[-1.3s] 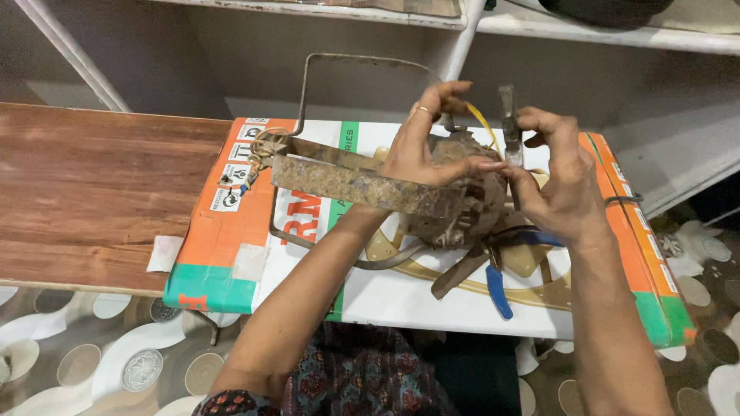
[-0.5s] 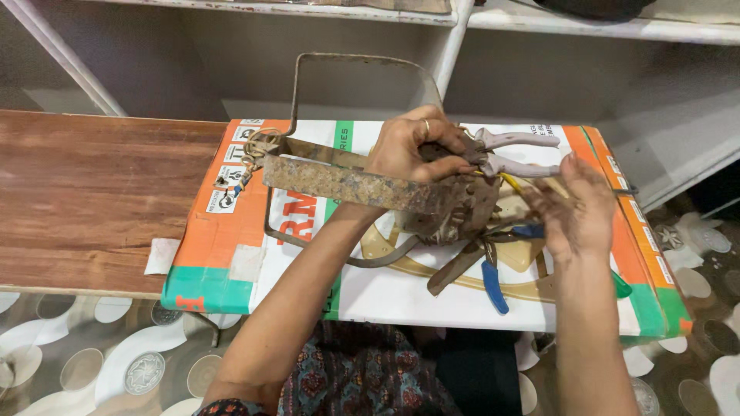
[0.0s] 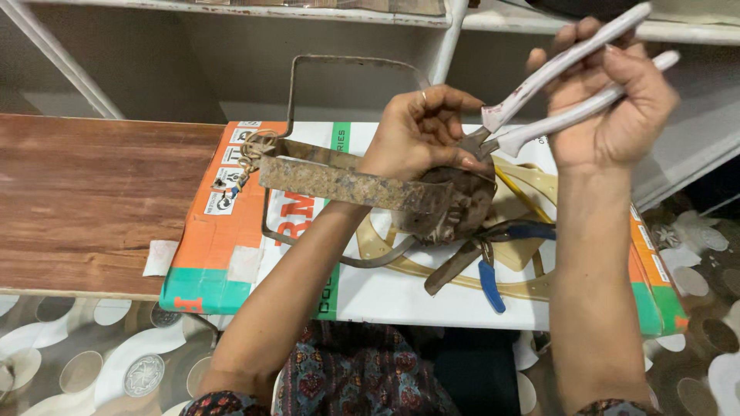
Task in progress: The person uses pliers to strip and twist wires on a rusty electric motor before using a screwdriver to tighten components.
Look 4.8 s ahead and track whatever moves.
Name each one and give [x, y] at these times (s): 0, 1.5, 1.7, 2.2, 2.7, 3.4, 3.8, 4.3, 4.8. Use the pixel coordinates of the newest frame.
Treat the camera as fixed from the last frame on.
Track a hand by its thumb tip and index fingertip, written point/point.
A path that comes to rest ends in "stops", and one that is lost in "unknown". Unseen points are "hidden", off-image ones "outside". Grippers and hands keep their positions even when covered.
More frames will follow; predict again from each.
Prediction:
white-handled pliers: [526, 125] [537, 135] [535, 133] [541, 141] [541, 146] [538, 145] [557, 137] [558, 138] [550, 128]
left hand: [468, 159]/[480, 109] [507, 171]/[506, 133] [503, 163]/[502, 130] [505, 167]/[514, 132] [509, 177]/[530, 136] [539, 95]/[551, 156] [588, 173]/[588, 177] [599, 163]/[577, 175] [558, 149]/[553, 160]
right hand: [619, 49]/[614, 25] [606, 102]/[593, 58] [608, 105]/[596, 55] [624, 107]/[624, 43] [642, 113]/[626, 61] [671, 93]/[598, 67] [671, 99]/[604, 82] [672, 95]/[613, 84] [663, 77]/[594, 56]

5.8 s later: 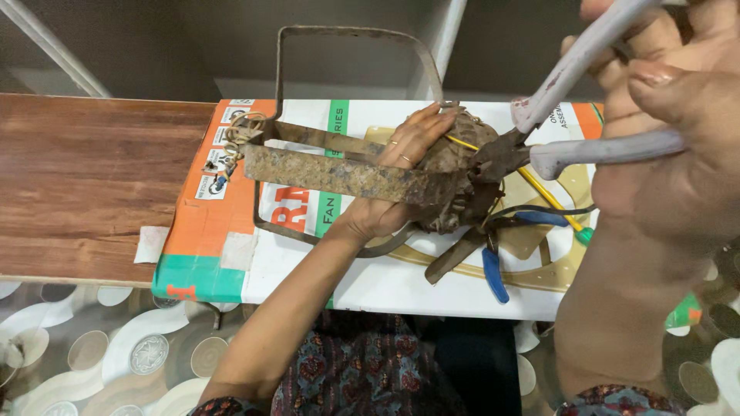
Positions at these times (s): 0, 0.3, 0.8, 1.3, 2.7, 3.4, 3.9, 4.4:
white-handled pliers: [555, 129] [557, 129] [536, 128] [575, 123] [573, 123] [553, 155] [558, 164] [561, 157]
left hand: [445, 182]/[449, 120] [457, 225]/[449, 124] [479, 214]/[474, 116] [489, 218]/[477, 124] [488, 216]/[482, 146] stops
right hand: [666, 92]/[669, 18] [673, 77]/[666, 24] [667, 50]/[654, 23] [705, 45]/[677, 39] outside/[687, 84] [671, 146]/[657, 114] [662, 172]/[617, 172] [676, 163]/[634, 143]

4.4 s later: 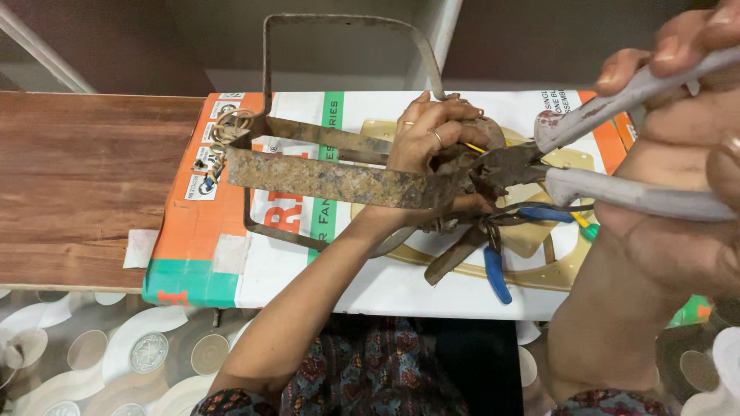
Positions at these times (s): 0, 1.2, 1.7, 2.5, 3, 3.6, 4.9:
white-handled pliers: [572, 156] hidden [530, 190] [564, 161] [606, 130] [619, 178] hidden
right hand: [706, 164]/[657, 140] [701, 140]/[700, 66] [693, 169]/[655, 119] [659, 181]/[663, 91] outside/[674, 38] outside [616, 188]/[664, 90]

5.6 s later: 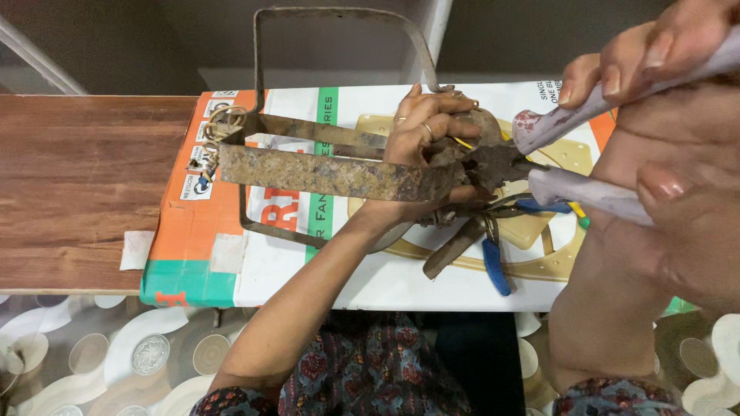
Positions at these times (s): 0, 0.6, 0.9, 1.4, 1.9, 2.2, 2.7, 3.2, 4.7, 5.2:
white-handled pliers: [555, 158] [575, 142] [536, 121] [519, 112] [490, 106] stops
blue-handled wire stripper: [496, 222] [496, 222] [496, 222] [496, 222] [496, 222] [495, 221] [500, 223] [508, 220] [503, 211] [489, 198]
thin yellow wire: [466, 143] [466, 143] [466, 143] [466, 143] [466, 143] [466, 143] [466, 143] [466, 143] [542, 96] [546, 73]
left hand: [489, 195]/[477, 135] [488, 195]/[476, 135] [494, 198]/[480, 134] [495, 199]/[483, 132] [499, 202]/[489, 133] [496, 201]/[486, 130] [498, 203]/[487, 116] [489, 207]/[465, 109] [469, 247]/[485, 252] [453, 231]/[471, 248]
right hand: [626, 187]/[653, 92] [713, 125]/[694, 42] unknown

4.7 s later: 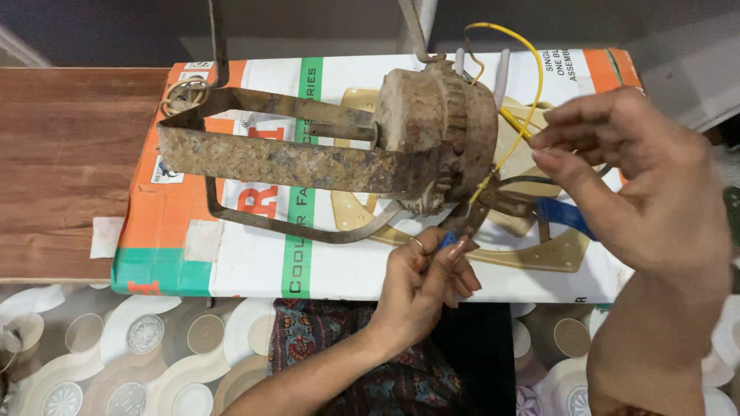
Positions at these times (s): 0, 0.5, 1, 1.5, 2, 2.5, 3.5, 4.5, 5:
blue-handled wire stripper: [495, 206] [477, 192] [481, 186] [490, 178] [493, 177] [493, 177] [494, 175] stops
thin yellow wire: [539, 69] [548, 41] [540, 77] stops
left hand: [456, 246]/[475, 250] [438, 229]/[459, 246] [455, 227]/[476, 231] [477, 227]/[505, 230] [504, 220]/[525, 222] [491, 203]/[504, 235] [516, 203]/[536, 208] [518, 207]/[533, 210] [423, 210]/[407, 194]
right hand: [540, 170]/[549, 130] [566, 118]/[581, 78] [530, 192]/[541, 158] [535, 160]/[525, 142] [528, 154]/[516, 143] [540, 150]/[525, 140] [511, 262]/[516, 132] [504, 257]/[500, 121] [500, 247]/[494, 117]

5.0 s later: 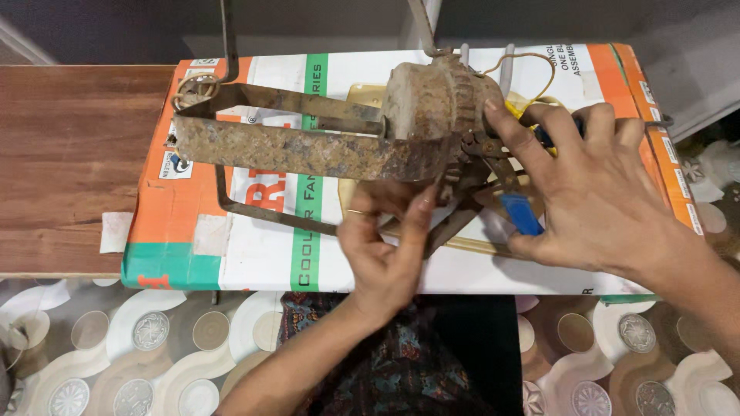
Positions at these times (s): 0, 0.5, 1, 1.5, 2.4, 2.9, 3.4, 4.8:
blue-handled wire stripper: [505, 164] [513, 161] [514, 151] [499, 182] [501, 174] [514, 162] [510, 168] [519, 212]
left hand: [431, 198]/[415, 183] [410, 131]/[444, 156] [409, 137]/[456, 146] [424, 136]/[461, 152] [456, 176]/[451, 157] [463, 183]/[452, 158] [471, 189]/[454, 152] [521, 208]/[557, 150]
right hand: [504, 237]/[500, 108] [517, 222]/[509, 109] [541, 198]/[494, 98] [481, 265]/[521, 131] [504, 248]/[527, 130] [530, 236]/[530, 113] [508, 245]/[516, 108] [504, 257]/[526, 124]

